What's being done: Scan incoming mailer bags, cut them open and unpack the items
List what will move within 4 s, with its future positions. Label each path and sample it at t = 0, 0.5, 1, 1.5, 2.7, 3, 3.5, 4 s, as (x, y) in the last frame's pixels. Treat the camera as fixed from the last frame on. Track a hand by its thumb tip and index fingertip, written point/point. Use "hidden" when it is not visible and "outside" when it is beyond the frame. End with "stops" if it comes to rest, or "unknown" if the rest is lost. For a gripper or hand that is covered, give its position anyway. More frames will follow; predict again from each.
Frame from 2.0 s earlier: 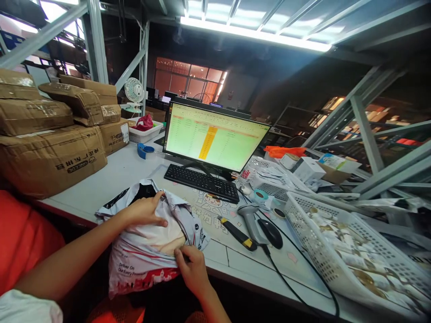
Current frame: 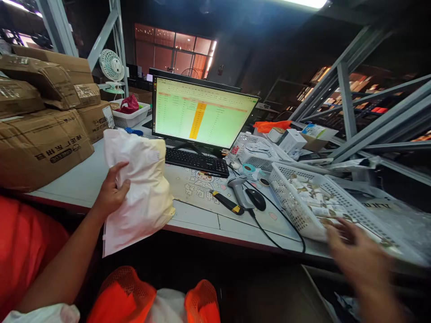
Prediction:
frosted pouch with pale yellow garment: (138, 190) (149, 205) (157, 201) (144, 202) (139, 212) (139, 213) stops
gray barcode scanner: (240, 192) (240, 189) (238, 182) (223, 184) (203, 172) (230, 179) (237, 187) (243, 195)
left hand: (129, 180)/(126, 163) (141, 191)/(141, 176) (146, 189)/(148, 174) (134, 175)/(132, 163) unknown
right hand: (327, 223)/(327, 217) (234, 194)/(240, 191) (233, 197)/(231, 194) (221, 196)/(221, 195) (203, 179)/(207, 180) (228, 185)/(232, 186) (221, 174)/(220, 168) (209, 170)/(207, 167)

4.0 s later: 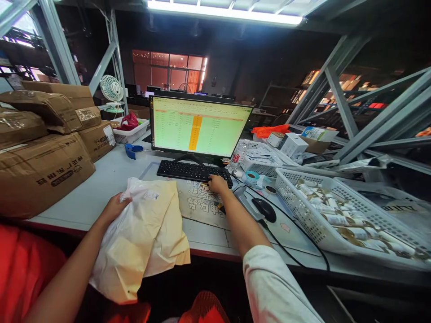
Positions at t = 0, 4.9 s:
right hand: (210, 182)/(209, 179) (261, 204)/(262, 199)

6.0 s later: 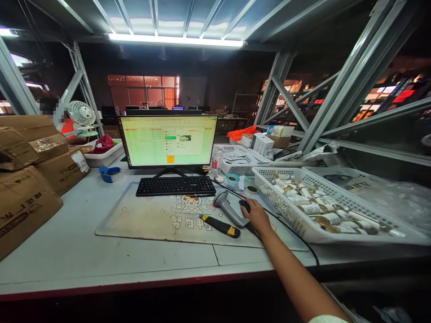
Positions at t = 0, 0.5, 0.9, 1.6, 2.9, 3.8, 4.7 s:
gray barcode scanner: (228, 208) (228, 208) (228, 208) (228, 208) (215, 198) (224, 212) (224, 212)
small white mailer bag with black lettering: hidden (97, 220) (149, 233) (152, 231) (151, 232) (152, 232) (140, 210)
right hand: (243, 206)/(242, 201) (243, 206)/(243, 201) (243, 206)/(243, 202) (236, 205)/(237, 201) (214, 203)/(219, 204) (196, 194)/(198, 191) (228, 232)/(221, 221)

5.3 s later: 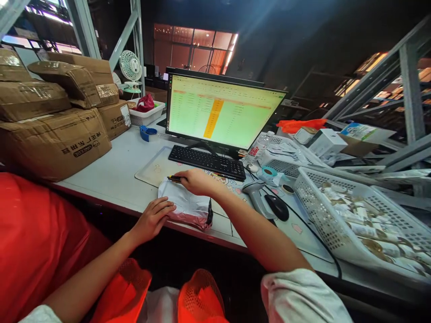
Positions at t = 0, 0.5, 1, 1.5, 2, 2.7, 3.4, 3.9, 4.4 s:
black and yellow utility knife: (176, 179) (231, 220) (232, 205) (237, 211) stops
small white mailer bag with black lettering: (187, 204) (185, 203) (186, 205) (186, 207) (185, 206) (175, 214) (175, 211) (174, 244) (176, 251)
left hand: (166, 216)/(175, 208) (166, 215)/(175, 208) (185, 193)/(185, 191) (188, 193)/(185, 196) (190, 202)/(178, 209) (184, 197)/(185, 192) (186, 197)/(185, 197) unknown
right hand: (182, 179)/(173, 179) (235, 218)/(227, 220) (235, 212)/(232, 199) (189, 183)/(184, 177) (178, 184)/(184, 186) (181, 179)/(183, 185) (179, 185)/(182, 185) (174, 190)/(179, 195) (178, 234)/(175, 229)

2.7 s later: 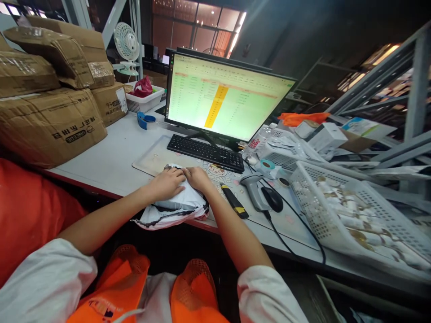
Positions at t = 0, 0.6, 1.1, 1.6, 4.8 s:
small white mailer bag with black lettering: (174, 203) (174, 200) (173, 231) (175, 239) hidden
right hand: (181, 169)/(183, 175) (179, 174)/(182, 175) (173, 180)/(178, 185) (177, 223)/(175, 218) unknown

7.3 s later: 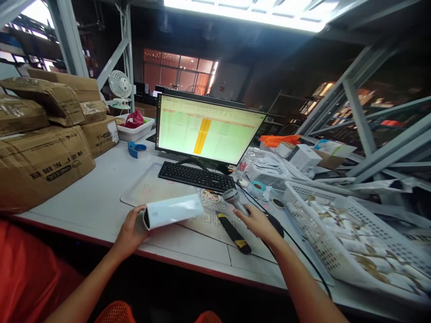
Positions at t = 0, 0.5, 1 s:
gray barcode scanner: (235, 200) (248, 203) (259, 227)
white and pale blue product box: (174, 212) (165, 205) (164, 206)
right hand: (234, 210)/(236, 211) (238, 197)/(240, 190) (213, 191)/(213, 185)

